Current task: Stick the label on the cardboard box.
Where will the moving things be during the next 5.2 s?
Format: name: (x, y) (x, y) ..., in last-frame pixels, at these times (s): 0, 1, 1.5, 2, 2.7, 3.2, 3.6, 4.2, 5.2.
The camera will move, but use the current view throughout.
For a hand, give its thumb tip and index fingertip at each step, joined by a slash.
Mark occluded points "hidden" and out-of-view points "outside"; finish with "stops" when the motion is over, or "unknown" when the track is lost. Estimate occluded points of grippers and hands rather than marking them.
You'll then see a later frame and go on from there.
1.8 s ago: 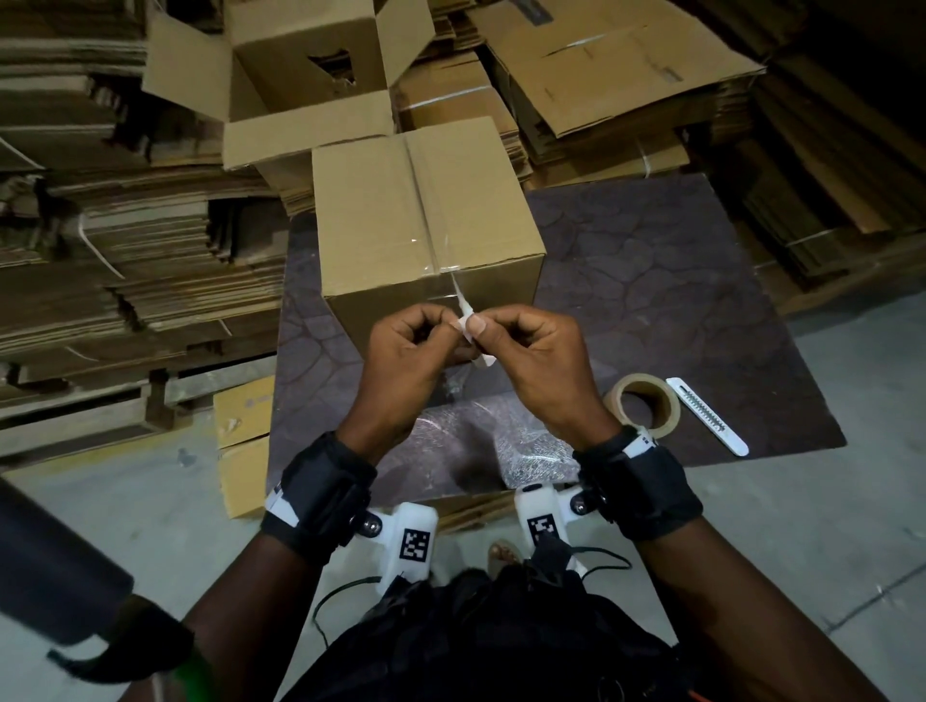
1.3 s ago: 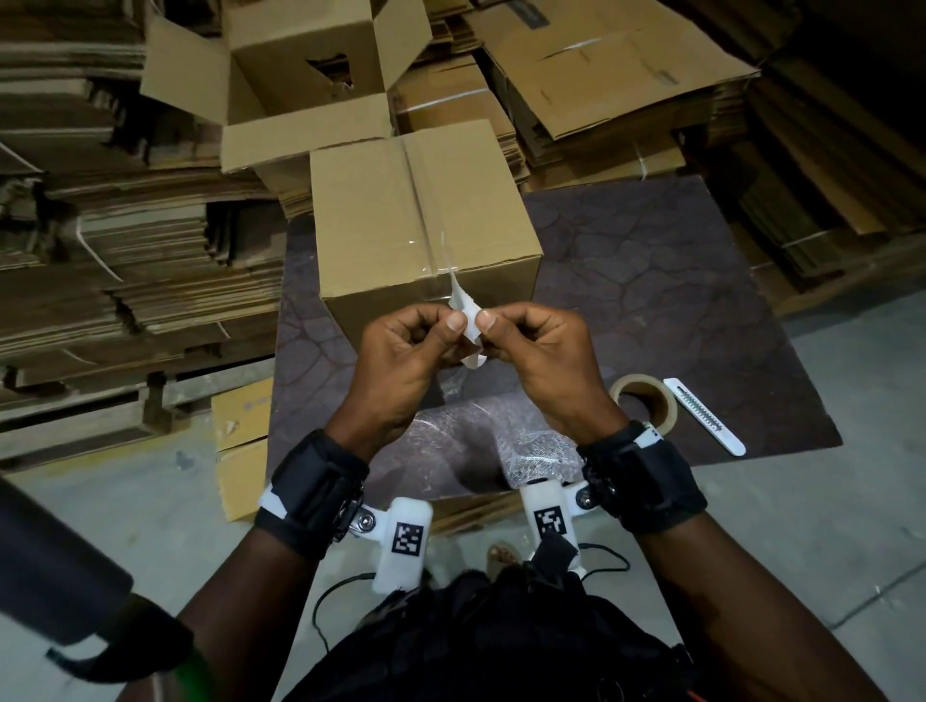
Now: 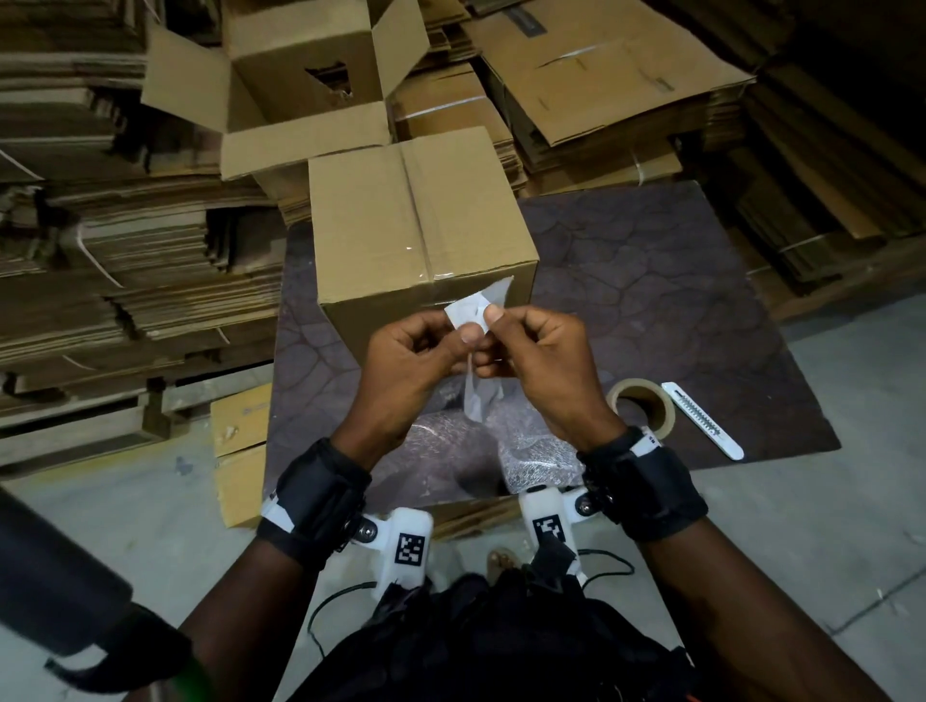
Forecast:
printed white shipping label: (475, 318) (473, 325) (477, 332) (471, 323) (472, 324) (479, 316) (488, 332) (494, 342) (504, 336)
left hand: (468, 329)/(474, 322) (457, 322)/(465, 342) (451, 328)/(458, 341) (454, 318)/(457, 335) (452, 323)/(458, 340) (475, 353)/(471, 363) (474, 359)/(474, 365) (472, 359)/(470, 363) (474, 352)/(466, 359)
right hand: (492, 311)/(478, 330) (482, 326)/(476, 331) (487, 333)/(479, 337) (473, 342)/(469, 353) (478, 345)/(474, 355) (488, 342)/(486, 344) (494, 352)/(489, 353) (502, 354)/(504, 361) (498, 367)/(498, 376)

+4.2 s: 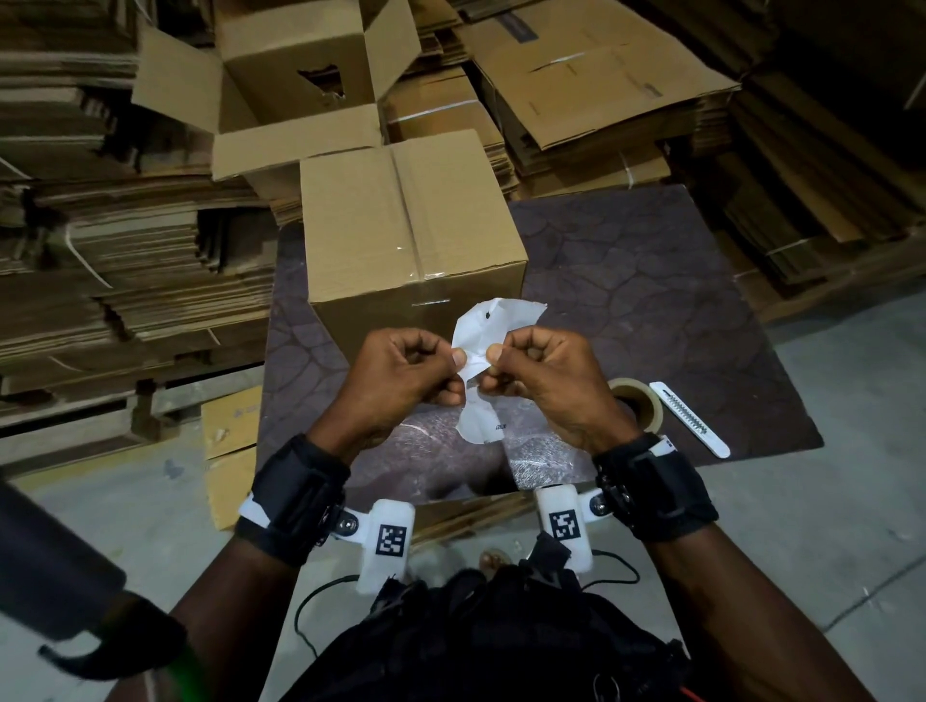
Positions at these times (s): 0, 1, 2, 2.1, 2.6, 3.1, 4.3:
printed white shipping label: (483, 340) (492, 334) (499, 344) (498, 336) (509, 316) (519, 310) (512, 322)
left hand: (461, 357)/(459, 361) (463, 350)/(455, 357) (473, 365)/(470, 374) (472, 359)/(470, 370) (489, 375)/(483, 375) (495, 373)/(492, 367) (487, 341)/(493, 344)
right hand: (491, 352)/(492, 359) (487, 364)/(487, 374) (497, 365)/(490, 370) (497, 359)/(491, 367) (491, 360)/(491, 371) (498, 357)/(495, 369) (509, 338)/(496, 348)

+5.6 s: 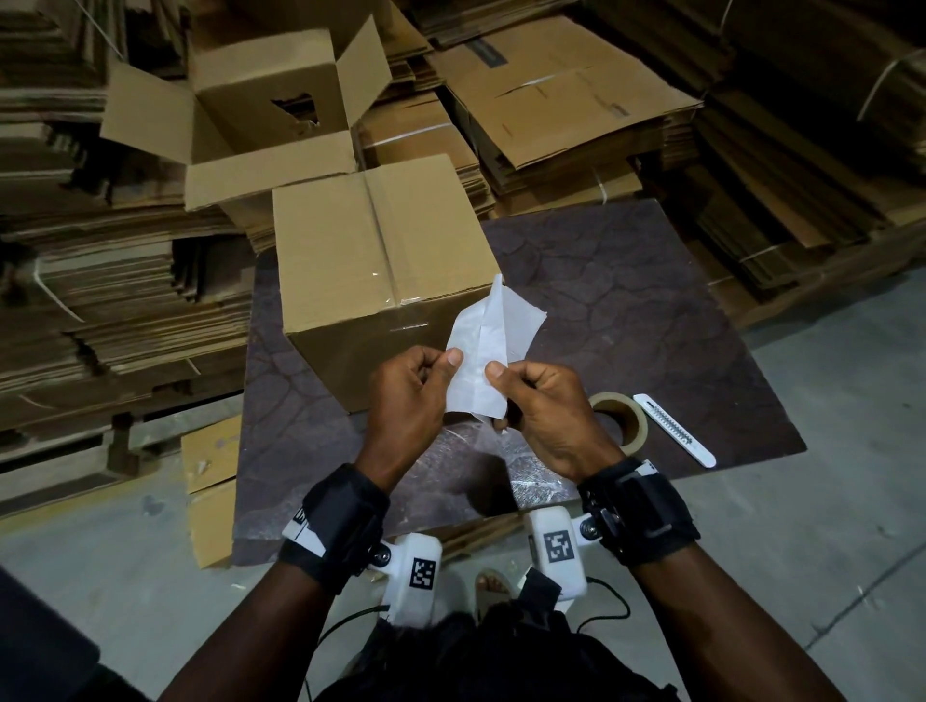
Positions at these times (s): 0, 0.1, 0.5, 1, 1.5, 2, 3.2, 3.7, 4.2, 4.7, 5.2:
printed white shipping label: (489, 355) (489, 357) (494, 365) (499, 382) (511, 375) (537, 366) (535, 386) (485, 394) (489, 390) (510, 387) (525, 382)
white label backing paper: hidden hidden hidden (464, 379) (470, 355) (489, 361) (493, 338) (431, 362) (427, 374) (435, 375) (419, 375)
left hand: (454, 351)/(454, 373) (454, 351)/(454, 373) (453, 358)/(451, 378) (446, 366)/(443, 383) (414, 318)/(437, 362) (494, 378)/(496, 387) (438, 380)/(449, 385) (427, 366)/(422, 353) (428, 366)/(425, 360) (436, 362)/(433, 374) (406, 361)/(400, 372)
right hand: (489, 367)/(487, 390) (490, 370)/(489, 392) (497, 377)/(497, 400) (510, 390)/(505, 404) (518, 373)/(517, 394) (518, 390)/(506, 398) (546, 408)/(538, 403) (500, 387)/(489, 384) (511, 371)/(498, 376) (530, 365)/(520, 371) (551, 360)/(541, 363)

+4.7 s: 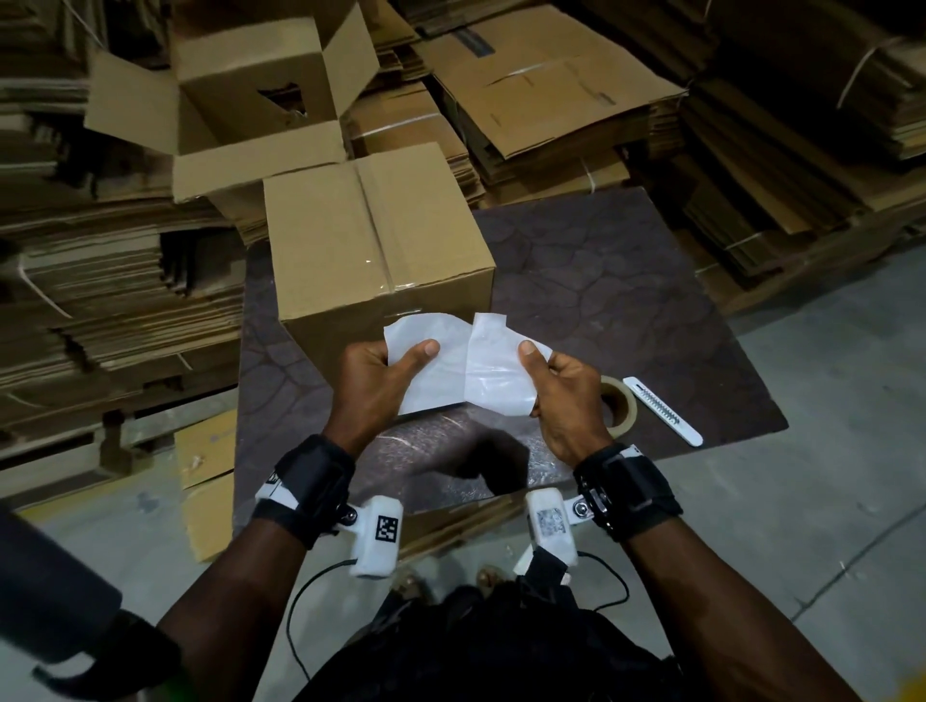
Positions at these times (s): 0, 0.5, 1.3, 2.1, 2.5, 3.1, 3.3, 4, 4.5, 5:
printed white shipping label: (503, 369) (517, 365) (587, 366) (713, 336) (678, 311) (514, 336) (478, 355) (455, 335) (451, 335) (450, 329)
white label backing paper: (430, 359) (413, 359) (357, 348) (621, 333) (651, 374) stops
left hand: (431, 345)/(428, 357) (402, 345)/(395, 357) (355, 335)/(343, 361) (627, 316)/(609, 347) (576, 268)/(579, 294) (488, 312)/(502, 310) (437, 339)/(446, 334) (419, 317)/(421, 316) (417, 318)/(421, 321) (425, 315)/(421, 349)
right hand: (522, 348)/(512, 354) (542, 342)/(533, 345) (611, 339)/(603, 350) (744, 288)/(725, 305) (731, 285)/(693, 280) (545, 301)/(533, 308) (505, 313)/(495, 327) (480, 304)/(481, 308) (478, 308)/(477, 313) (468, 302)/(492, 298)

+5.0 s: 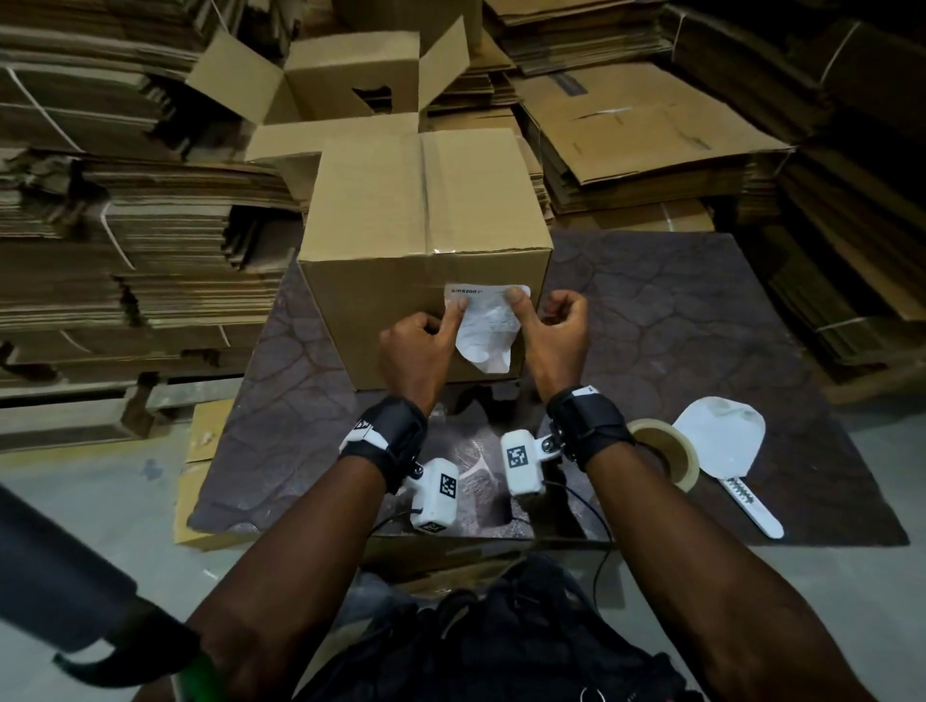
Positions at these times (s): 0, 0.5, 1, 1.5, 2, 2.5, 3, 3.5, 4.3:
taped cardboard box: (425, 250) (425, 250) (421, 242) (415, 206) (404, 232) (402, 220) (402, 220) (405, 229) (457, 198)
printed white shipping label: (486, 326) (482, 326) (475, 320) (477, 203) (459, 191) (450, 191) (450, 191) (450, 191) (509, 263)
left hand: (461, 296)/(449, 339) (452, 339)/(420, 380) (436, 335)/(324, 329) (428, 247)/(301, 200) (430, 247)/(446, 188) (463, 271)/(448, 218) (459, 277)/(465, 233) (334, 180)/(323, 213) (389, 268)/(378, 246)
right hand: (513, 293)/(541, 300) (504, 315)/(525, 305) (500, 311)/(505, 300) (507, 207)/(519, 217) (492, 217)/(512, 192) (476, 212)/(452, 177) (453, 201)/(439, 167) (478, 192)/(481, 214) (529, 273)/(546, 226)

